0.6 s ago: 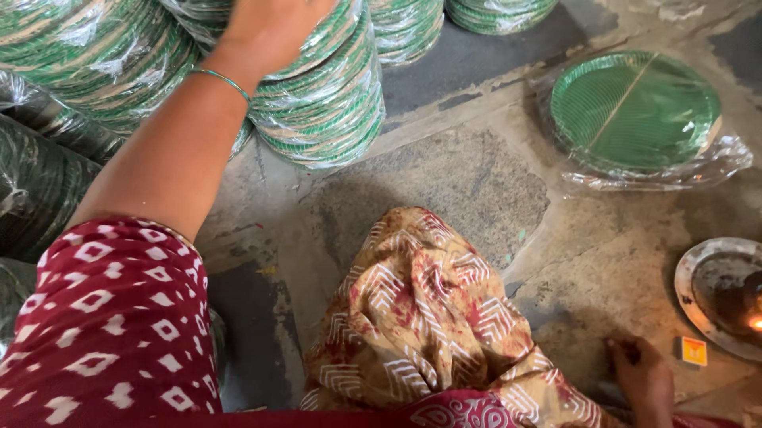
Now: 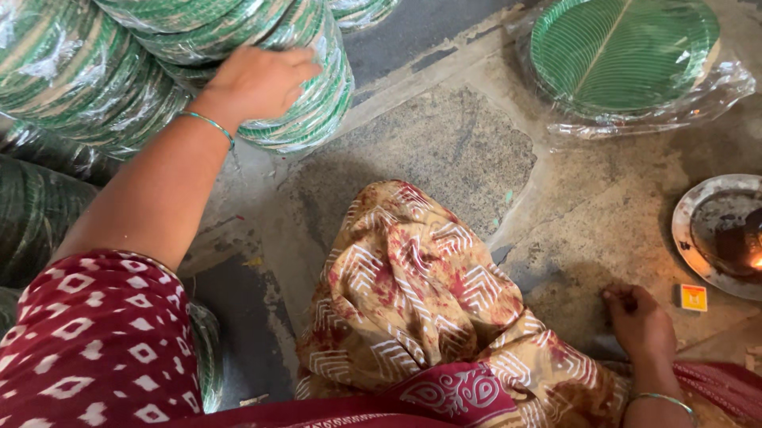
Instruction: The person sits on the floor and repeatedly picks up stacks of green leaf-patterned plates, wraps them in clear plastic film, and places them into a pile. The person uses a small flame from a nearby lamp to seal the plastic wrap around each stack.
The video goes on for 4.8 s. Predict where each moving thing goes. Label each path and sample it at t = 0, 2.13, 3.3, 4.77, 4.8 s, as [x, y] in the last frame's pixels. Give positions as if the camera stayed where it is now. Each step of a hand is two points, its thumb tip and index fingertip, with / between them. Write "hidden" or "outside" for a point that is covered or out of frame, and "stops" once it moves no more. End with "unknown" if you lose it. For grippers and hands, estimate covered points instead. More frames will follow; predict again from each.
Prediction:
stack of green leaf-patterned plates in clear plastic: [624, 50] [582, 162] [600, 165] [571, 240] [572, 239]
left hand: [295, 87]/[314, 67] outside [523, 181]/[511, 193] [616, 149]/[609, 149] [617, 149]/[609, 149]
right hand: [608, 295]/[617, 295] outside [636, 266]/[625, 267] [708, 260]/[720, 263] [707, 261]/[720, 266]

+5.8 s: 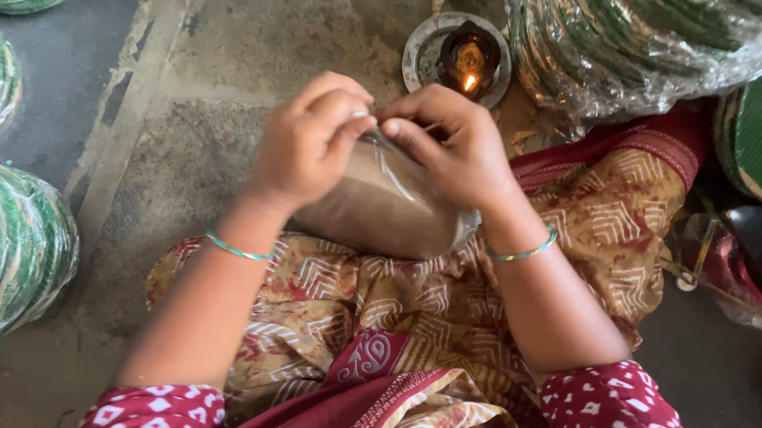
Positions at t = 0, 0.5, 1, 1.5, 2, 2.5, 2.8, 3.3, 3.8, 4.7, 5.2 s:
stack of green leaf-patterned plates in clear plastic: [381, 200] [420, 165] [393, 162] [357, 163] [323, 121] [338, 125] [358, 120] [401, 190] [351, 116] [392, 159] [383, 161]
left hand: [362, 108]/[355, 106] [328, 148]/[323, 147] [333, 176]/[301, 138] [306, 162]/[267, 97] [280, 182]/[248, 119] [251, 169]/[231, 136] [289, 192]/[279, 194] [200, 152]/[197, 144] [233, 58]/[233, 49] [307, 92]/[306, 94] [365, 70]/[370, 65]
right hand: [391, 137]/[393, 125] [506, 91]/[499, 96] [476, 105]/[475, 109] [458, 151]/[465, 134] [398, 179]/[409, 158] [406, 206]/[407, 207] [426, 193]/[431, 203] [564, 138]/[563, 134] [477, 107]/[470, 114] [474, 102]/[489, 100] [433, 117]/[434, 102]

